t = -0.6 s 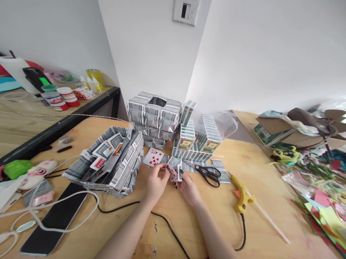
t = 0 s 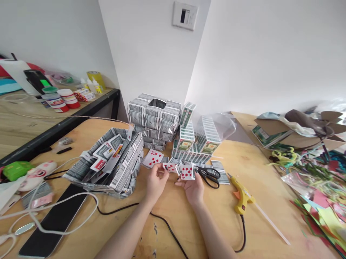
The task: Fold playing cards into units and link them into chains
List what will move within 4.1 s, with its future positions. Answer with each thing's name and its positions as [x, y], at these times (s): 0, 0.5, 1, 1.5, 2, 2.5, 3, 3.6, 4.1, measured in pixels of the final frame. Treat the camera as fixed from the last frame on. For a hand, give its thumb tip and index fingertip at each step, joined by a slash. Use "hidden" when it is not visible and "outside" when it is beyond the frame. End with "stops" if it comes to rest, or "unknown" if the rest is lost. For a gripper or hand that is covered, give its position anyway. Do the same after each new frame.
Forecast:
left hand: [166, 171]/[164, 167] [177, 182]/[177, 183] [176, 182]/[176, 183] [174, 185]/[175, 186] [173, 184]/[174, 187] [175, 185]/[175, 188] [176, 184]/[176, 188] [175, 177]/[174, 172] [177, 175]/[176, 165]
right hand: [194, 172]/[186, 170] [192, 171]/[187, 168] [185, 175]/[183, 169] [184, 173]/[182, 169] [180, 174]/[177, 170] [180, 175]/[178, 171] [180, 176]/[179, 172] [181, 177]/[185, 167] [178, 180]/[185, 164]

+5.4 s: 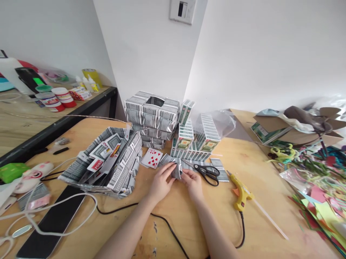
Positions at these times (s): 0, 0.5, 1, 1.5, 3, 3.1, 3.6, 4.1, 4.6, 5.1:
folded playing card unit: [177, 169] [177, 170] [176, 171] [175, 173] [172, 176] [175, 170] [186, 169] stops
red hearts playing card: [152, 158] [152, 158] [152, 158] [152, 158] [152, 158] [152, 158] [154, 156] [173, 174] [182, 181] [180, 181]
left hand: [173, 178]/[177, 165] [173, 177]/[178, 165] [173, 178]/[178, 165] [173, 173]/[173, 165] [162, 167]/[164, 174] [160, 167]/[162, 170] [157, 169]/[158, 160] [171, 176]/[173, 174] [172, 179]/[176, 172] [160, 167]/[163, 162]
right hand: [181, 173]/[179, 171] [182, 173]/[180, 168] [178, 178]/[176, 169] [179, 176]/[177, 174] [172, 179]/[173, 177] [177, 174]/[177, 173] [182, 168]/[180, 172] [183, 171]/[179, 168] [183, 173]/[181, 169] [182, 172]/[180, 173]

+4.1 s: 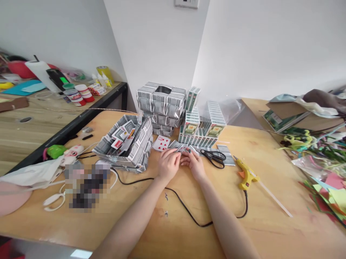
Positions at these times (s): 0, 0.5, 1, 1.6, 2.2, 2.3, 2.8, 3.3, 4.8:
red hearts playing card: [180, 155] [188, 162] [187, 162] [184, 151] [183, 152] [182, 152] [179, 154] stops
red hearts playing card: [162, 143] [162, 143] [163, 143] [164, 144] [179, 154] [179, 154] stops
left hand: [179, 157]/[181, 155] [180, 159]/[183, 154] [169, 151]/[171, 147] [165, 150]/[168, 144] [176, 157]/[177, 146] [173, 154]/[173, 143] [173, 152]/[173, 152] [173, 153]/[171, 156] [173, 153]/[169, 158]
right hand: [189, 153]/[186, 151] [190, 155]/[188, 152] [189, 155]/[187, 156] [186, 155]/[185, 153] [184, 155]/[182, 153] [183, 156]/[181, 152] [182, 157]/[180, 156] [182, 157]/[181, 158] [182, 158]/[181, 160]

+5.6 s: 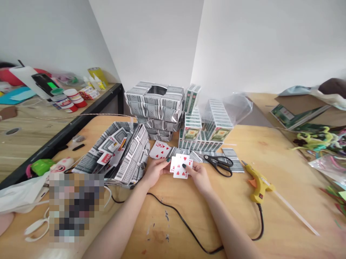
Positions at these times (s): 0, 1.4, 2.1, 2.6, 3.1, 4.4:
left hand: [171, 162]/[174, 163] [177, 167]/[174, 171] [172, 163]/[170, 172] [179, 167]/[175, 176] [180, 169]/[176, 177] [183, 171]/[180, 183]
right hand: [185, 166]/[182, 166] [183, 169]/[185, 173] [179, 172]/[180, 175] [187, 167]/[185, 167] [186, 167]/[186, 167] [189, 164]/[189, 171]

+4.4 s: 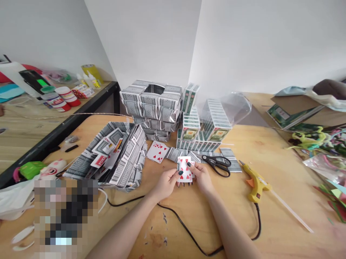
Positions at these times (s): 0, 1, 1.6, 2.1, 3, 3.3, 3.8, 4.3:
left hand: [182, 172]/[179, 184] [176, 166]/[176, 170] [177, 169]/[175, 170] [176, 168]/[174, 170] [174, 169]/[172, 172] [178, 173]/[177, 177] [179, 176]/[179, 182] [178, 176]/[178, 184]
right hand: [188, 165]/[188, 172] [186, 166]/[187, 173] [184, 167]/[186, 173] [184, 166]/[186, 174] [187, 167]/[183, 166] [189, 168]/[187, 165] [189, 169]/[187, 162] [190, 169]/[187, 166]

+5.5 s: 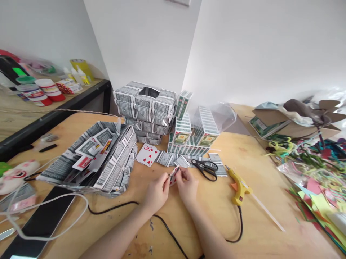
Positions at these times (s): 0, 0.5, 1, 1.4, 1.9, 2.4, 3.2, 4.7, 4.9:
red hearts playing card: [174, 175] [168, 171] [171, 172] [169, 171] [169, 171] [169, 175] [170, 179] [167, 181] [167, 182]
red hearts playing card: [174, 175] [166, 171] [170, 172] [168, 171] [168, 171] [169, 175] [170, 179] [167, 181] [167, 182]
left hand: [168, 180]/[167, 186] [161, 173]/[160, 175] [165, 180]/[164, 183] [163, 177]/[162, 180] [162, 173]/[160, 175] [165, 174]/[163, 177] [166, 175]/[166, 179] [163, 173]/[164, 175] [162, 174]/[164, 175]
right hand: [178, 172]/[176, 170] [173, 174]/[169, 179] [174, 175]/[171, 172] [175, 174]/[170, 177] [179, 169]/[173, 174] [175, 171]/[172, 179] [176, 172]/[177, 183] [174, 174]/[172, 172] [174, 174]/[172, 173]

